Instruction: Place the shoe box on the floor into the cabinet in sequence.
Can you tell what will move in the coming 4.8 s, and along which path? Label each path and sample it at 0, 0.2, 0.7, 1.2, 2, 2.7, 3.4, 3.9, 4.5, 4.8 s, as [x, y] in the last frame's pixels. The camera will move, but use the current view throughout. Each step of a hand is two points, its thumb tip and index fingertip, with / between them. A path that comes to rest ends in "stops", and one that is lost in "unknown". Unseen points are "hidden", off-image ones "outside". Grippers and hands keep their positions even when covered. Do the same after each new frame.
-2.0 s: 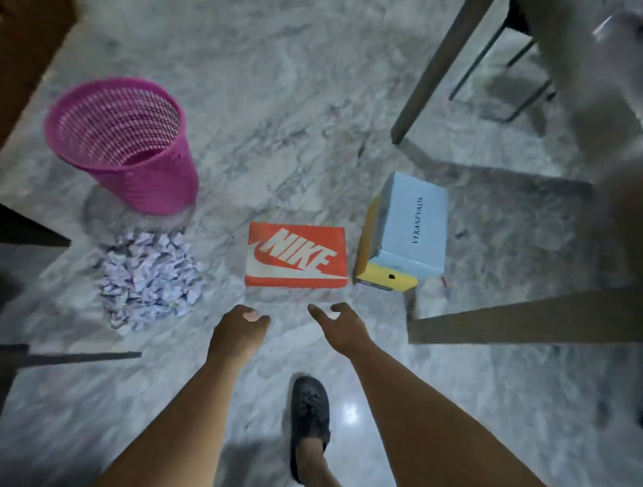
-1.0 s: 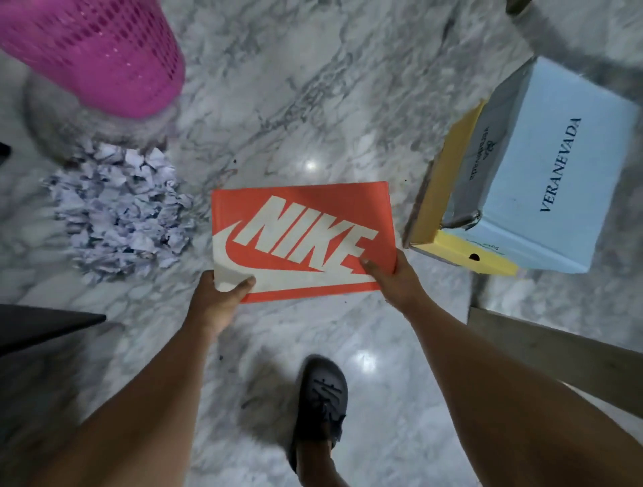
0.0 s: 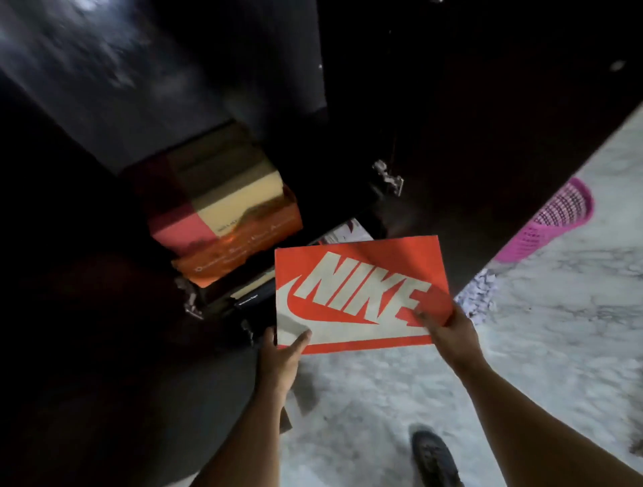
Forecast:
orange Nike shoe box: [362, 294] [319, 228] [217, 165] [195, 161] [186, 164] stops
light blue Veranevada shoe box: outside outside outside outside outside outside outside outside outside [635, 420]
left hand: [310, 334]/[292, 323] [258, 276]/[238, 270] [146, 193]/[101, 205] [166, 192]/[101, 182] [279, 297]/[265, 287] outside/[463, 448] outside outside outside [599, 450]/[577, 446]
right hand: [415, 309]/[429, 304] [373, 228]/[389, 226] [267, 149]/[289, 115] [265, 150]/[257, 132] [322, 298]/[351, 263] outside outside outside outside outside

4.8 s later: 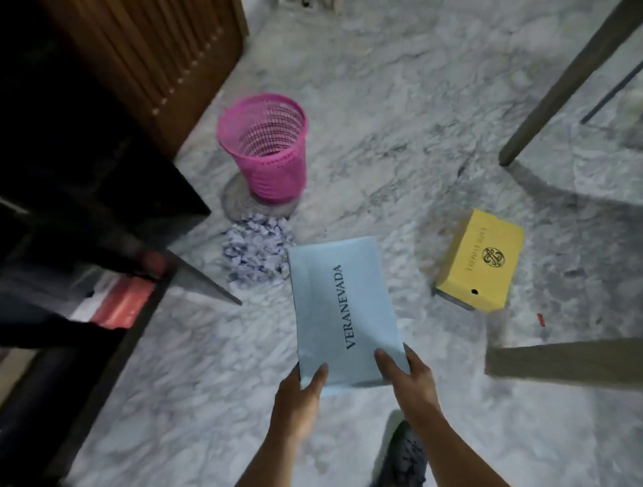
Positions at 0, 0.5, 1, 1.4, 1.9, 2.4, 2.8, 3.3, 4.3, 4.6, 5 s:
light blue Veranevada shoe box: [345, 311] outside outside outside outside stops
yellow Lace Lynelle shoe box: [483, 259] [483, 259] [483, 259] [483, 259] [483, 259] [483, 259] [483, 259] [473, 258] [173, 392] [43, 340] outside
left hand: [326, 366]/[326, 367] outside outside outside [3, 346]/[19, 349] [329, 364]/[316, 354] [459, 306]/[439, 303] [464, 272]/[455, 271] outside outside outside
right hand: [374, 356]/[381, 345] outside/[18, 393] outside outside outside/[63, 278] [408, 349]/[429, 346] [494, 307]/[502, 315] [486, 290]/[489, 292] outside/[176, 450] outside outside

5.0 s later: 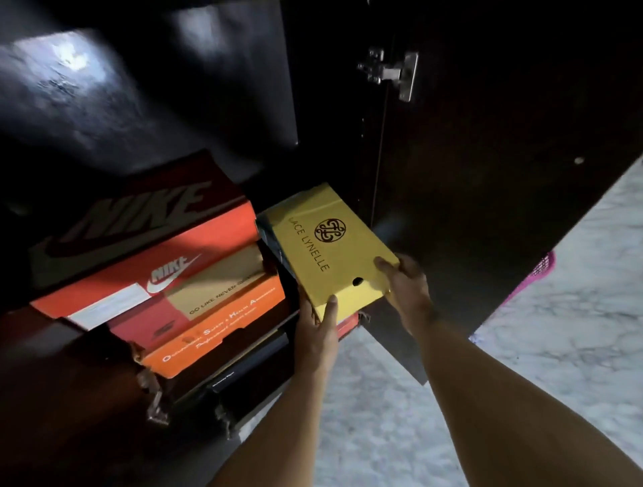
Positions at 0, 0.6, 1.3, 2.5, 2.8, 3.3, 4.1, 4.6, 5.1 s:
yellow Lace Lynelle shoe box: [328, 249] [312, 208] [321, 227] stops
black Skechers shoe box: outside outside outside outside outside outside [385, 341] [324, 197] [295, 174]
left hand: [334, 297]/[311, 280] [320, 249]/[300, 245] [402, 358]/[387, 347] outside outside outside [405, 435]/[361, 412] [343, 220]/[328, 233] [308, 207]/[290, 214]
right hand: [372, 262]/[379, 258] [339, 211]/[354, 224] [456, 375]/[478, 387] outside outside outside [439, 404]/[451, 400] [366, 206]/[374, 201] [324, 187]/[343, 180]

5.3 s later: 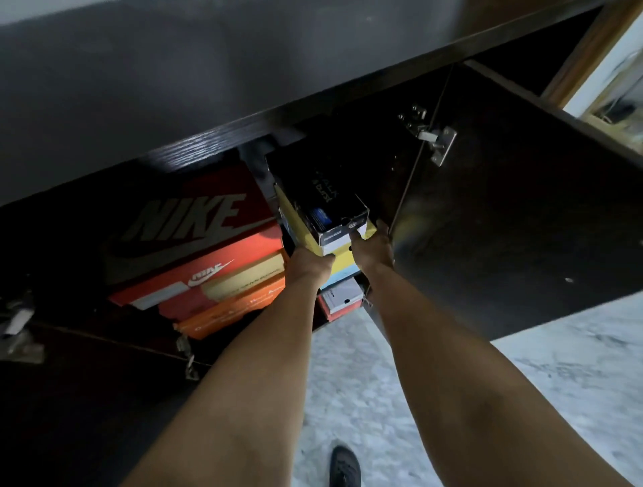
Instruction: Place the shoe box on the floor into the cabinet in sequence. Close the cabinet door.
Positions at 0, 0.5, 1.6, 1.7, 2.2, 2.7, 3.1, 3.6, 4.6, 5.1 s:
black Skechers shoe box: [320, 199] [335, 224] [335, 224] [335, 224] [335, 224] [335, 224] [335, 224] [335, 224] hidden hidden
dark left cabinet door: [80, 412] [80, 412] [148, 486] [149, 485] [181, 376] [191, 314] [173, 318] stops
dark right cabinet door: [512, 211] [512, 211] [512, 211] [512, 211] [512, 211] [512, 211] [512, 211] [419, 277] [389, 180] [367, 199]
left hand: [332, 254]/[308, 252] [298, 297]/[273, 278] outside outside [43, 197]/[62, 120] [160, 193]/[153, 76] [193, 180]/[176, 60] [196, 180]/[175, 63] [196, 161]/[180, 66] [218, 156]/[232, 106]
right hand: [350, 228]/[378, 222] [302, 328]/[359, 294] outside outside [148, 323]/[325, 275] [181, 264]/[225, 254] [571, 180]/outside [525, 266]/[496, 284] [245, 165]/[277, 152] [290, 243]/[331, 236]

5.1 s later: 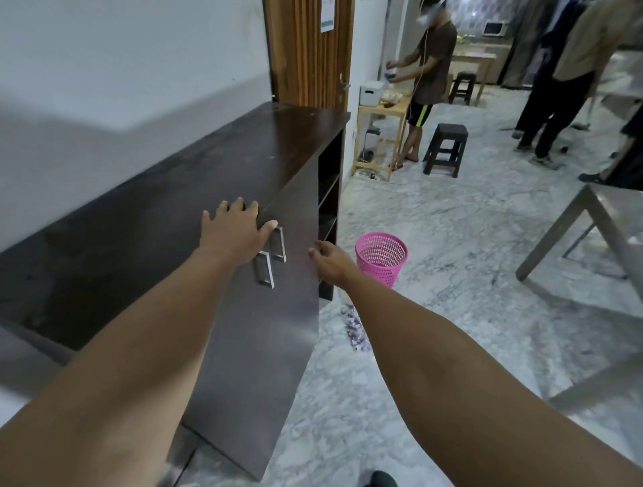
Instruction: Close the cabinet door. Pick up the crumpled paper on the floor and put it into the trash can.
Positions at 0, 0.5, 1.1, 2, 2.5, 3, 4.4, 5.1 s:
crumpled white paper pieces: [355, 327] [355, 327] [355, 327] [355, 327] [372, 329] [377, 325] [378, 314] [378, 314]
left hand: [274, 221]/[255, 206] [389, 262]/[377, 259] [397, 271]/[388, 265] [374, 338]/[369, 319] [372, 328]/[372, 326] [375, 320]/[373, 320] [373, 261]/[369, 257] [368, 338]/[367, 328]
right hand: [307, 250]/[314, 246] [411, 281]/[420, 279] [426, 270]/[432, 274] [377, 340]/[380, 326] [382, 331]/[385, 328] [390, 321]/[395, 323] [404, 258]/[411, 255] [380, 339]/[381, 333]

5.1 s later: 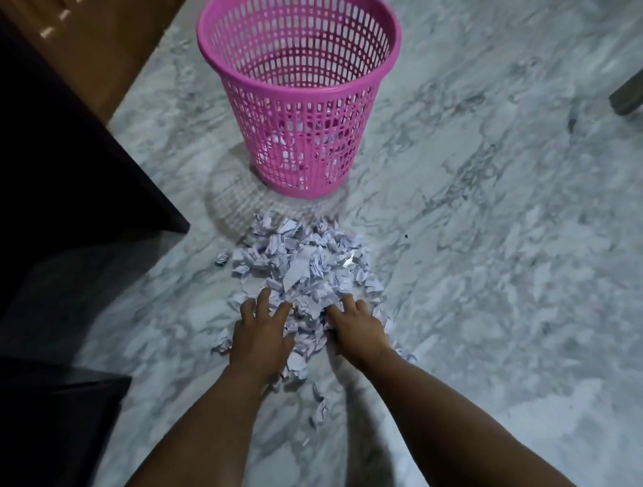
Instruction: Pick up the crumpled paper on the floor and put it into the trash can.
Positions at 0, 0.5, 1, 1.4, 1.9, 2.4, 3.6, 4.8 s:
crumpled white paper pieces: [303, 286] [311, 289] [312, 290] [315, 247] [317, 275] [317, 275] [311, 295] [306, 310]
left hand: [293, 335]/[287, 303] [294, 307]/[296, 313] [297, 278]/[286, 295] [309, 154]/[293, 190] outside [281, 237]/[263, 217] [299, 291]/[299, 284] [319, 314]/[292, 318]
right hand: [329, 330]/[329, 308] [353, 307]/[367, 316] [349, 280]/[367, 297] [350, 172]/[361, 194] outside [372, 219]/[377, 209] [343, 282]/[349, 278] [335, 309]/[342, 292]

